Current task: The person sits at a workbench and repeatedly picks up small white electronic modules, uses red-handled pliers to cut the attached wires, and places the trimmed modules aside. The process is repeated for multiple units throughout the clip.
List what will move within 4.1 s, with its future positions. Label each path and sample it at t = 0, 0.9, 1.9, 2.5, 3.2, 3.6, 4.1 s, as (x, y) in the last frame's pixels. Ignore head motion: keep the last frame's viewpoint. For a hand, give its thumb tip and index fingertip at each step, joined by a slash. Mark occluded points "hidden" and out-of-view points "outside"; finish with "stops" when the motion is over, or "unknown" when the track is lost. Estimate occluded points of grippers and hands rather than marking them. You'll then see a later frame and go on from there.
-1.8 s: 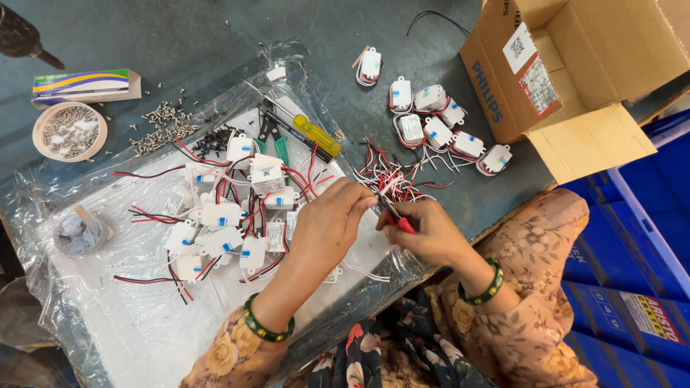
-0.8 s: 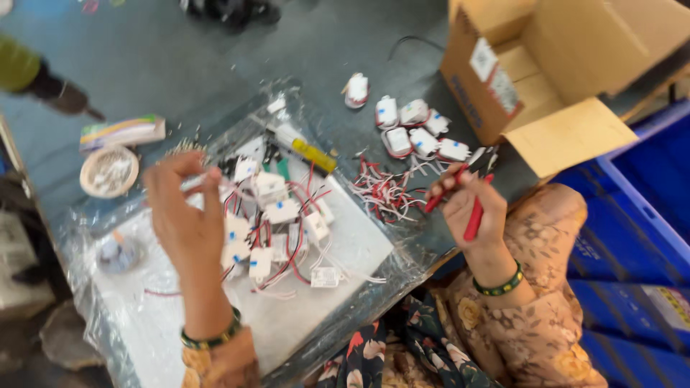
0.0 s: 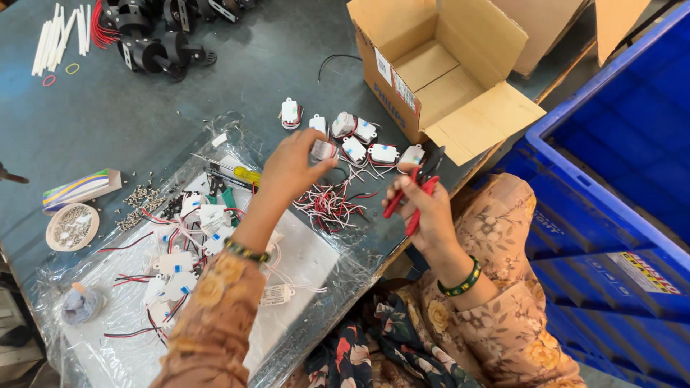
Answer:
red-handled cutting pliers: (418, 188) (357, 212) (379, 201) (431, 174) (400, 198) (360, 215) (345, 231)
white module with wires: (322, 150) (338, 234) (341, 216) (378, 201) (375, 238) (339, 247) (337, 243)
left hand: (333, 164)/(322, 142) (310, 220)/(323, 211) (316, 223)/(319, 205) (305, 228)/(315, 231) (299, 265)/(303, 253) (317, 226)/(320, 205) (297, 215)/(302, 206)
right hand: (405, 180)/(401, 168) (334, 225)/(338, 208) (362, 204)/(369, 184) (419, 169)/(433, 152) (387, 190)/(396, 176) (339, 226)/(346, 204) (322, 249)/(326, 226)

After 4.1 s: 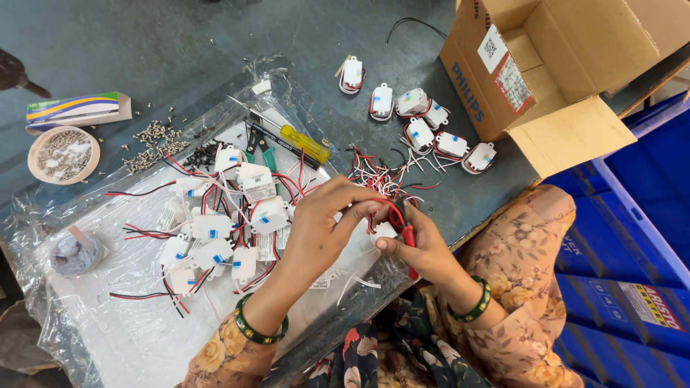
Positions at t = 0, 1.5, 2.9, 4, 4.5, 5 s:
white module with wires: (383, 234) hidden hidden hidden (343, 213) (329, 189)
left hand: (370, 205)/(376, 196) (375, 212)/(375, 206) (372, 207)/(372, 211) (365, 196)/(364, 192) (308, 157)/(318, 156) (269, 145)/(276, 143)
right hand: (377, 243)/(380, 216) (391, 252)/(385, 227) (395, 251)/(383, 235) (383, 230)/(378, 227) (375, 227)/(377, 224) (385, 224)/(388, 217)

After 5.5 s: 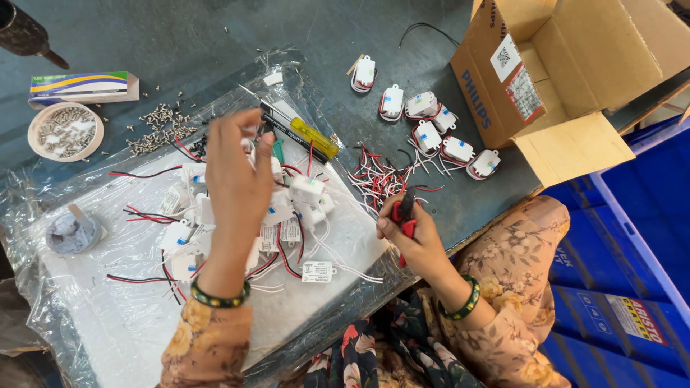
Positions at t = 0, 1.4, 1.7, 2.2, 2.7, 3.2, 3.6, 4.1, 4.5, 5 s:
red-handled cutting pliers: (404, 219) (392, 229) (391, 228) (389, 222) (433, 212) (497, 219) (505, 215) (463, 206) (479, 203) (442, 204)
white module with wires: (306, 190) hidden hidden hidden (326, 203) stops
white module with wires: (363, 73) (363, 73) (363, 73) (363, 73) (363, 73) (363, 73) (363, 73) (372, 70) (403, 135) (399, 196)
left hand: (272, 133)/(261, 120) (361, 189)/(361, 179) (371, 201)/(370, 188) (369, 198)/(367, 192) (327, 171)/(337, 165) (234, 142)/(230, 131) (400, 138)/(399, 114) (354, 80)/(379, 56) (403, 154)/(397, 114) (392, 218)/(395, 189)
right hand: (381, 221)/(385, 220) (378, 243)/(367, 216) (377, 242)/(367, 214) (376, 229)/(373, 221) (418, 222)/(409, 208) (482, 230)/(474, 207) (478, 207)/(484, 195) (448, 207)/(451, 192) (449, 201)/(453, 195) (410, 207)/(418, 200)

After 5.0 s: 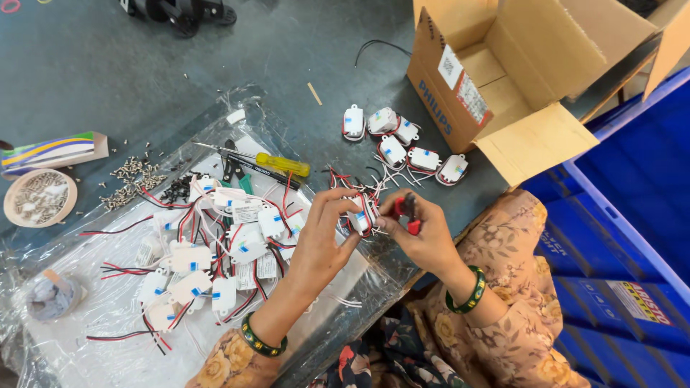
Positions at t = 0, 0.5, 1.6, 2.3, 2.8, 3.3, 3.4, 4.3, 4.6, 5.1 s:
red-handled cutting pliers: (409, 214) (447, 212) (497, 197) (491, 195) (474, 197) (460, 199) (460, 200) (403, 218) (411, 208) (405, 210)
white module with wires: (362, 212) (332, 196) (380, 197) (391, 189) (363, 189) (354, 196) (353, 192) (270, 217) stops
left hand: (360, 235)/(355, 206) (316, 190)/(352, 198) (318, 195)/(315, 196) (304, 198)/(309, 191) (270, 177)/(265, 172) (257, 177)/(249, 174) (254, 177)/(247, 174) (351, 235)/(348, 225) (348, 235)/(347, 217) (346, 225)/(342, 226)
right hand: (378, 221)/(385, 213) (409, 214)/(422, 206) (468, 187)/(486, 185) (474, 181)/(493, 175) (449, 193)/(465, 186) (437, 196)/(450, 189) (437, 197)/(450, 190) (372, 223)/(386, 216) (384, 205)/(399, 198) (382, 204)/(397, 199)

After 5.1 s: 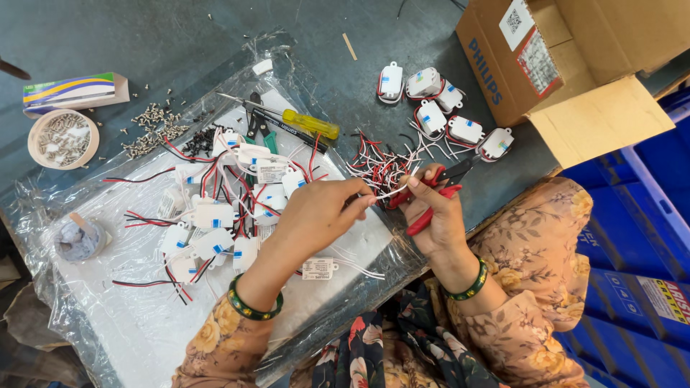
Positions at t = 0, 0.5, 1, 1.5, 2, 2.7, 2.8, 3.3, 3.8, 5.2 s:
red-handled cutting pliers: (436, 189) (431, 190) (396, 208) (393, 208) (391, 209) (390, 212) (392, 214) (397, 203) (367, 216) (444, 203)
white module with wires: (294, 183) (297, 190) (292, 185) (286, 181) (290, 183) (290, 183) (290, 183) (312, 202) (244, 243) (344, 244)
left hand: (371, 200)/(367, 201) (383, 205)/(384, 203) (355, 176)/(363, 176) (356, 178)/(361, 184) (361, 185)/(365, 192) (364, 187)/(364, 194) (365, 188)/(363, 196) (316, 164)/(324, 161) (89, 218)/(94, 210) (272, 203)/(325, 207)
right hand: (412, 180)/(428, 175) (410, 183)/(422, 175) (389, 230)/(375, 213) (387, 225)/(377, 210) (385, 224)/(377, 210) (379, 223)/(381, 210) (379, 226)/(382, 213) (377, 218)/(375, 216) (350, 235)/(340, 220) (416, 204)/(416, 199)

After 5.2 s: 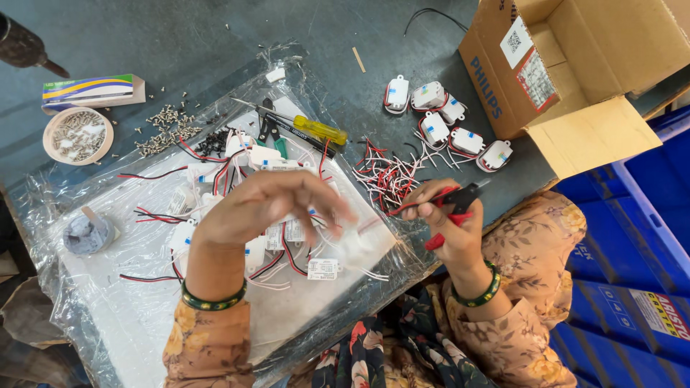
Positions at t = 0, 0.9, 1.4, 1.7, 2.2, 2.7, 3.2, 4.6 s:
red-handled cutting pliers: (451, 207) (452, 202) (453, 202) (430, 212) (413, 218) (404, 214) (397, 203) (562, 213)
white module with wires: (351, 244) (383, 265) (371, 264) (358, 245) (349, 239) (347, 240) (347, 240) hidden
left hand: (291, 195)/(338, 204) (397, 210)/(406, 217) (401, 212)/(405, 220) (385, 196)/(392, 197) (381, 196)/(388, 192) (379, 195)/(384, 195) (370, 185)/(372, 186) (451, 183)/(452, 164)
right hand: (424, 206)/(423, 202) (424, 200)/(424, 193) (421, 206)/(423, 195) (408, 222)/(403, 202) (394, 225)/(393, 206) (389, 220)/(388, 217) (383, 215)/(392, 224) (573, 197)/(557, 191)

